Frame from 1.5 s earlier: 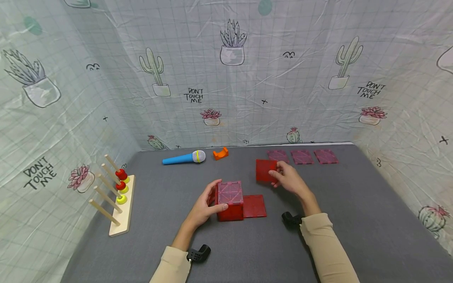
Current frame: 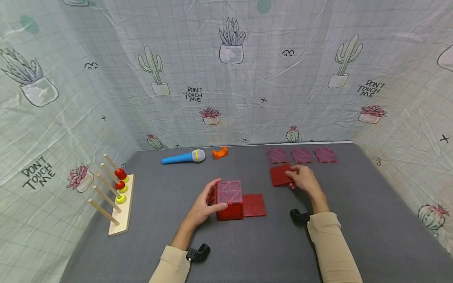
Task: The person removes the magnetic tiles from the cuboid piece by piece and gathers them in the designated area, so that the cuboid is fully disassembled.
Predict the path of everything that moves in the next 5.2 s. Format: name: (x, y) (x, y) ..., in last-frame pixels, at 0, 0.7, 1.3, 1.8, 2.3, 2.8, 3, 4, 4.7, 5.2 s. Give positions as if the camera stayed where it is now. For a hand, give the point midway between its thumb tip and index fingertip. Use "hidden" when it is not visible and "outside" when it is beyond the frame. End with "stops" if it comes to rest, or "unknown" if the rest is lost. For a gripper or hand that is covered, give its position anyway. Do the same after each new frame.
right hand: (287, 171) (289, 175) (290, 176) (290, 178) (290, 178) (288, 173) (285, 172) (273, 173) (267, 176) (262, 180)

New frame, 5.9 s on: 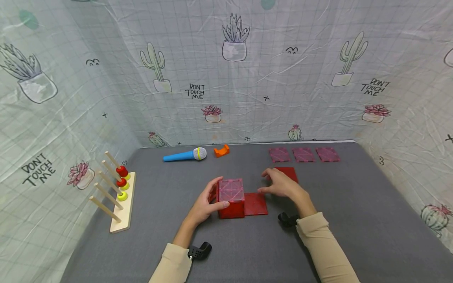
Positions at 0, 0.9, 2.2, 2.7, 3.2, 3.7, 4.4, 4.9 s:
right hand: (259, 184) (256, 197) (257, 202) (257, 203) (257, 203) (258, 202) (258, 199) (258, 196)

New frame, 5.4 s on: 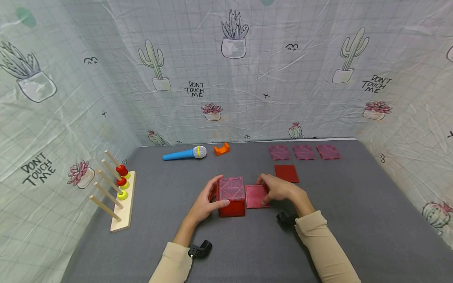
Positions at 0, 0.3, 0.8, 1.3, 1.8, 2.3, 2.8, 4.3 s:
red square magnetic tile: (258, 196) (260, 195) (268, 183) (283, 168) (293, 162) (299, 165) (298, 166) (302, 168)
right hand: (258, 194) (261, 191) (269, 179) (283, 165) (294, 157) (302, 157) (302, 159) (309, 162)

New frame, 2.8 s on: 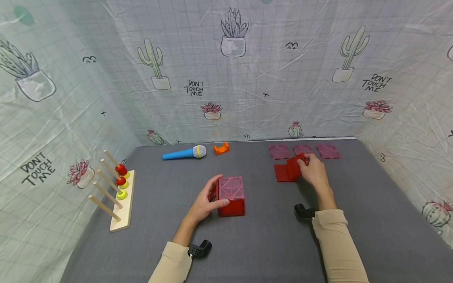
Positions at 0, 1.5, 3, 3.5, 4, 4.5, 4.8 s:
red square magnetic tile: (297, 166) (301, 168) (314, 172) stops
right hand: (301, 158) (309, 161) (319, 171) (320, 168) (312, 156) (302, 151) (297, 151)

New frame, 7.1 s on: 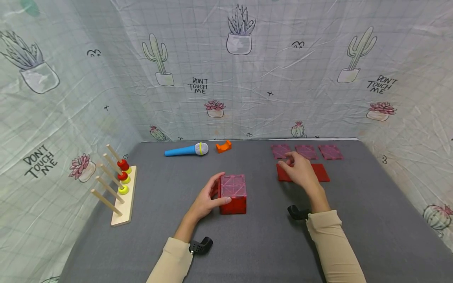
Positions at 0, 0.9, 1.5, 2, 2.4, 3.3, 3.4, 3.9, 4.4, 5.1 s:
right hand: (281, 159) (267, 158) (255, 164) (246, 172) (242, 176) (237, 180) stops

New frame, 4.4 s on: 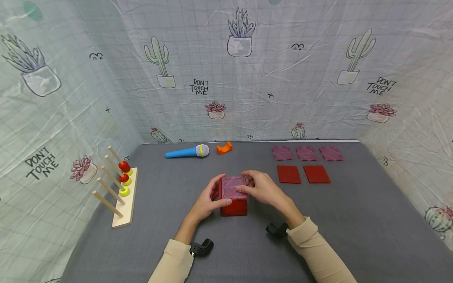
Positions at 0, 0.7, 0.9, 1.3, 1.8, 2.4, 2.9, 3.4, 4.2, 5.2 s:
translucent purple square magnetic tile: (234, 187) (235, 188) (235, 188) (235, 188) (239, 187) (251, 181) (268, 163) (293, 150) (331, 152) (343, 168)
right hand: (238, 183) (239, 183) (239, 182) (238, 182) (242, 181) (254, 176) (272, 159) (296, 151) (336, 155) (351, 172)

